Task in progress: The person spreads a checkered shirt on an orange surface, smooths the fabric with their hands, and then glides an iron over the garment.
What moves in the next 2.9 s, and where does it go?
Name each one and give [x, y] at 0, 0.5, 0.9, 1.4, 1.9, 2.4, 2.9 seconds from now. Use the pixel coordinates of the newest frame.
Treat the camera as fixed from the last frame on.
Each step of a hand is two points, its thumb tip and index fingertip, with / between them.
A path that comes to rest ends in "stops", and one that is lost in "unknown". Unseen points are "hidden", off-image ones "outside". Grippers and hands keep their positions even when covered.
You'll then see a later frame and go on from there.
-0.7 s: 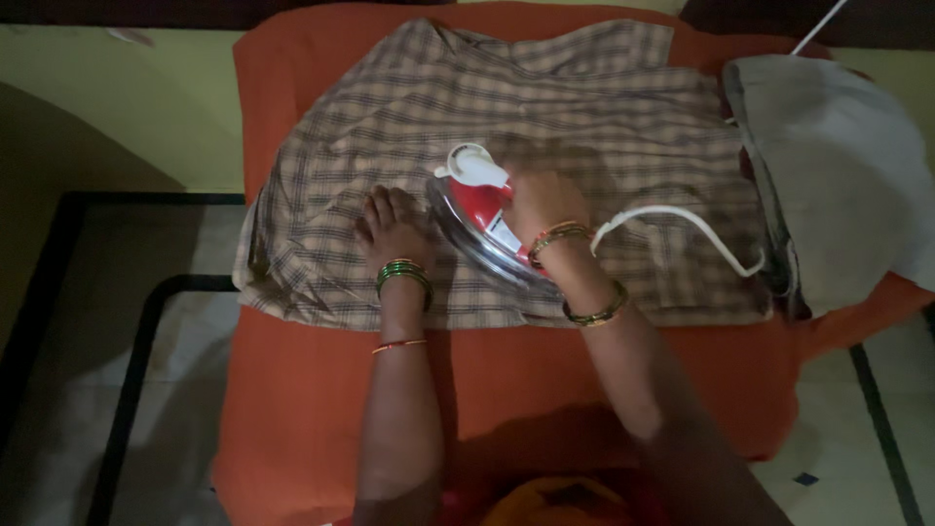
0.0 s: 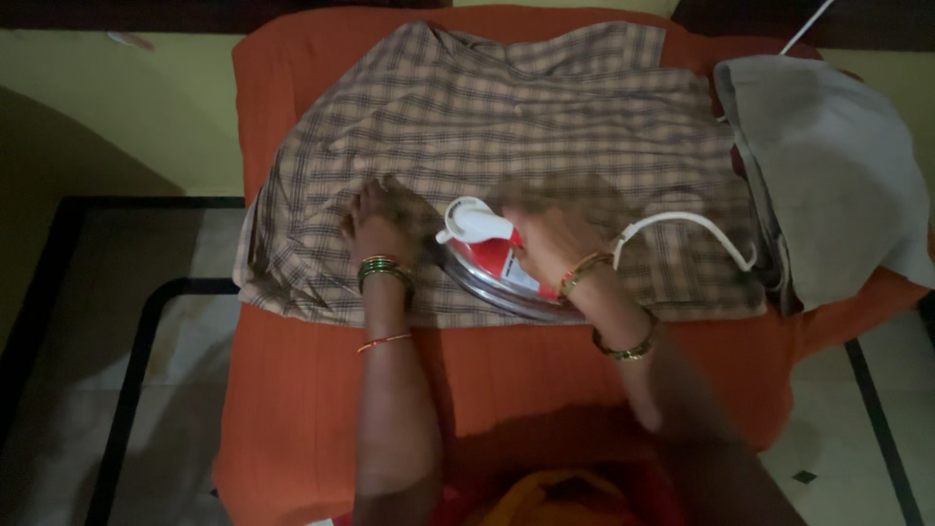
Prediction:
red and white electric iron: [504, 264] [479, 264] [443, 252] [507, 279] [463, 275] [436, 281] [530, 287]
left hand: [410, 215]/[370, 179] [306, 200]/[293, 182] [297, 199]/[288, 185] [296, 200]/[289, 181] [295, 199]/[290, 182] [293, 197]/[292, 181] [351, 182]/[352, 171]
right hand: [516, 250]/[511, 228] [497, 250]/[484, 220] [461, 238]/[443, 222] [522, 265]/[504, 247] [478, 260]/[477, 248] [452, 264]/[443, 252] [554, 283]/[545, 252]

